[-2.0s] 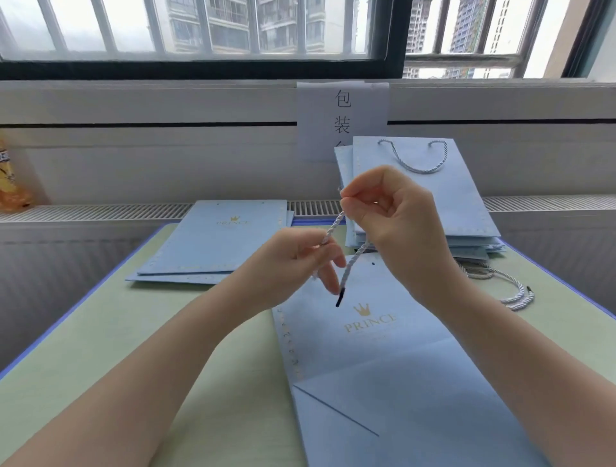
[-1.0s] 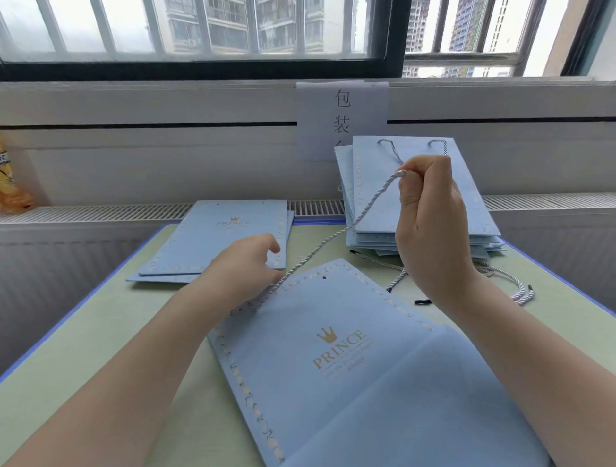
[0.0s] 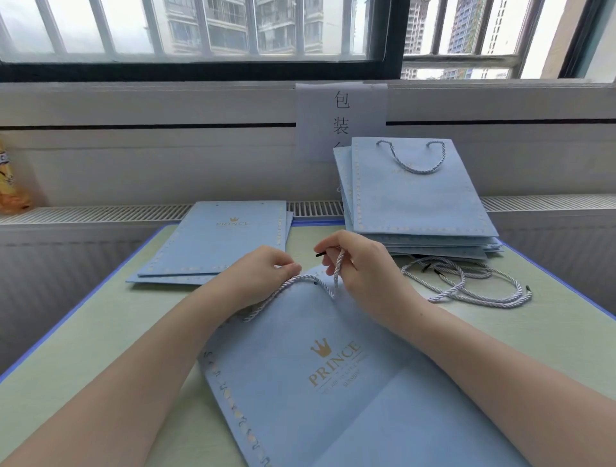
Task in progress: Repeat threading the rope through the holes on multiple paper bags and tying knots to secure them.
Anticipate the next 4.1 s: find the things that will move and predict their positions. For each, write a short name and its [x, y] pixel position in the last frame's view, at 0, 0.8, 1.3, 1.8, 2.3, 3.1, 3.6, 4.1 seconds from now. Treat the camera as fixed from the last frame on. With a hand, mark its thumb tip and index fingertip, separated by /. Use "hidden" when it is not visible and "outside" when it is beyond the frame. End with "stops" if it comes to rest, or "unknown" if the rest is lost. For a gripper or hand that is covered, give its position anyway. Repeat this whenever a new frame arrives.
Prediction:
light blue paper gift bag: [364, 390] [356, 396] [356, 395] [356, 392] [355, 389] [355, 390] [358, 388] [362, 376]
silver twisted rope handle: [321, 283] [324, 310] [325, 308] [321, 301] [319, 298] [319, 299] [320, 302] [359, 240]
left hand: [301, 266]/[295, 282] [313, 276]/[301, 288] [307, 280]/[303, 291] [301, 275]/[309, 282] [309, 271]/[314, 274] [298, 287]/[312, 281] [295, 270]/[296, 288] [310, 231]/[303, 272]
right hand: [341, 254]/[316, 250] [328, 253]/[317, 249] [313, 270]/[308, 273] [318, 270]/[315, 273] [306, 264]/[311, 266] [304, 264]/[311, 265] [307, 248]/[313, 256] [352, 194]/[351, 205]

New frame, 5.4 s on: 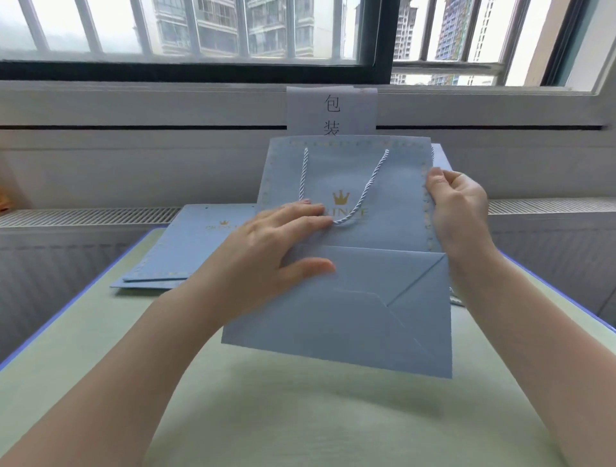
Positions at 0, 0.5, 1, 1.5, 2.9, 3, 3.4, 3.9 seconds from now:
light blue paper gift bag: [345, 252] [347, 236] [334, 188] [302, 116] [400, 180] [405, 179] [405, 186] [405, 186]
silver twisted rope handle: [342, 221] [345, 209] [351, 156] hidden hidden hidden hidden hidden
light blue paper gift bag: [204, 239] [204, 239] [204, 239] [204, 239] [204, 239] [204, 239] [217, 231] [215, 233]
silver twisted rope handle: hidden hidden hidden hidden [397, 274] [397, 274] [397, 274] [388, 285]
left hand: [338, 264]/[334, 216] [333, 363]/[369, 230] [264, 236]/[307, 172] [284, 198]/[258, 159] [260, 266]/[245, 251] [261, 265]/[244, 251] [273, 266]/[249, 248] [264, 264]/[242, 252]
right hand: [431, 167]/[418, 174] [453, 174]/[445, 184] [407, 164]/[384, 171] [320, 220]/[300, 238] [406, 221]/[403, 219] [418, 214]/[409, 220] [412, 223]/[409, 221] [385, 282]/[366, 281]

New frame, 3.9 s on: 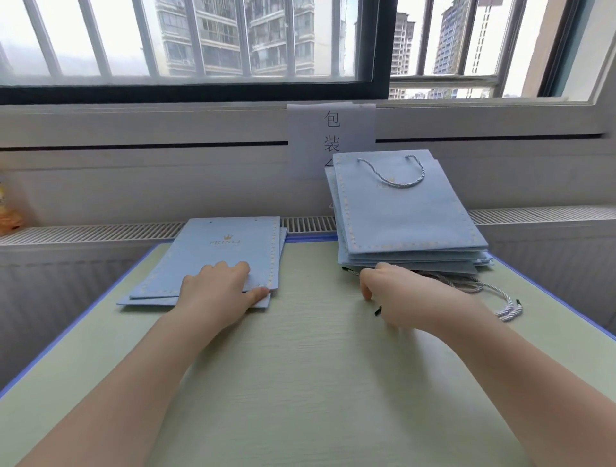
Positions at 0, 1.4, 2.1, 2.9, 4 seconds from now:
light blue paper gift bag: [218, 254] [294, 308] [357, 369] [357, 387] [389, 386]
silver twisted rope handle: [390, 299] [430, 312] [399, 293] [376, 333] [423, 296]
left hand: [267, 279]/[246, 267] [254, 256]/[241, 238] [265, 254]/[271, 266] [276, 316]/[251, 316] [302, 290]/[294, 298]
right hand: [387, 296]/[369, 294] [350, 266]/[342, 277] [358, 230]/[335, 226] [330, 293]/[311, 299] [314, 295]/[311, 298]

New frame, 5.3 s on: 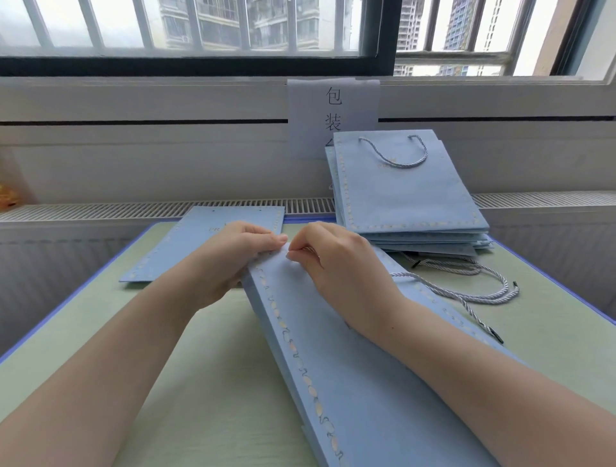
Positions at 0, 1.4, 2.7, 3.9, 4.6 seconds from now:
light blue paper gift bag: [375, 351] [378, 351] [376, 382] stops
silver twisted rope handle: [414, 276] [411, 278] [316, 203] [350, 329] [348, 328]
left hand: [292, 241]/[294, 259] [288, 217]/[293, 249] [307, 197]/[312, 234] [319, 268]/[308, 256] [315, 242]/[310, 268]
right hand: [293, 248]/[299, 251] [292, 243]/[294, 243] [338, 212]/[326, 221] [323, 236]/[308, 251] [326, 232]/[311, 245]

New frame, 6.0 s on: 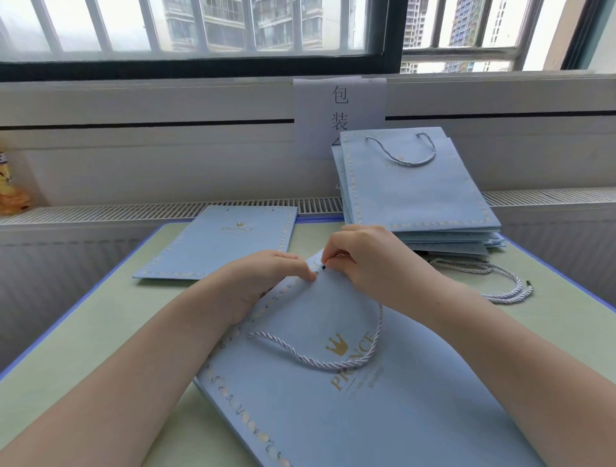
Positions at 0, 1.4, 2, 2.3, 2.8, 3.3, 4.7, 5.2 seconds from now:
light blue paper gift bag: [375, 390] [375, 389] [379, 391] [377, 387] [372, 365] [367, 368] [361, 277] [277, 335]
silver twisted rope handle: [346, 364] [342, 360] [346, 363] [336, 343] [362, 303] [352, 314] [218, 256] hidden
silver twisted rope handle: [505, 289] [505, 289] [505, 289] [505, 289] [505, 289] [502, 274] hidden [488, 296]
left hand: [316, 280]/[314, 283] [307, 288]/[325, 285] [293, 289]/[304, 289] [309, 262]/[300, 285] [298, 272]/[297, 283] [302, 277]/[281, 275] [199, 164]/[232, 193] unknown
right hand: [329, 252]/[322, 258] [308, 260]/[308, 256] [312, 254]/[314, 263] [329, 227]/[326, 232] [381, 192]/[372, 194] [388, 270]/[389, 271] unknown

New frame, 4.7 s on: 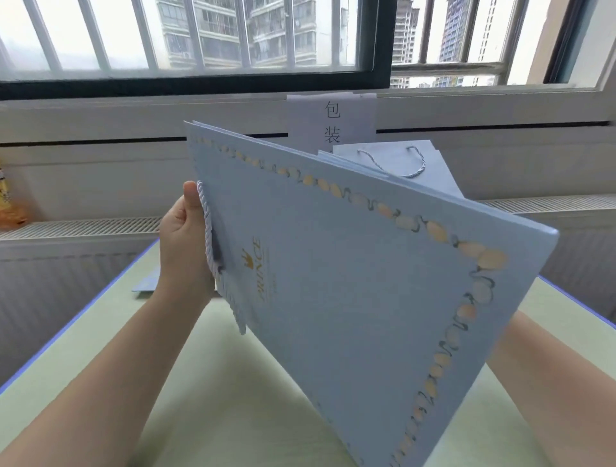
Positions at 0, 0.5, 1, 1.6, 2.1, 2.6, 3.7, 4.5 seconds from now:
light blue paper gift bag: [351, 289] [271, 346] [369, 323] [380, 364] [380, 364] [376, 370] [371, 362] [370, 362]
silver twisted rope handle: hidden [474, 305] [475, 297] [476, 286] [413, 264] [403, 279] [420, 290] [412, 290]

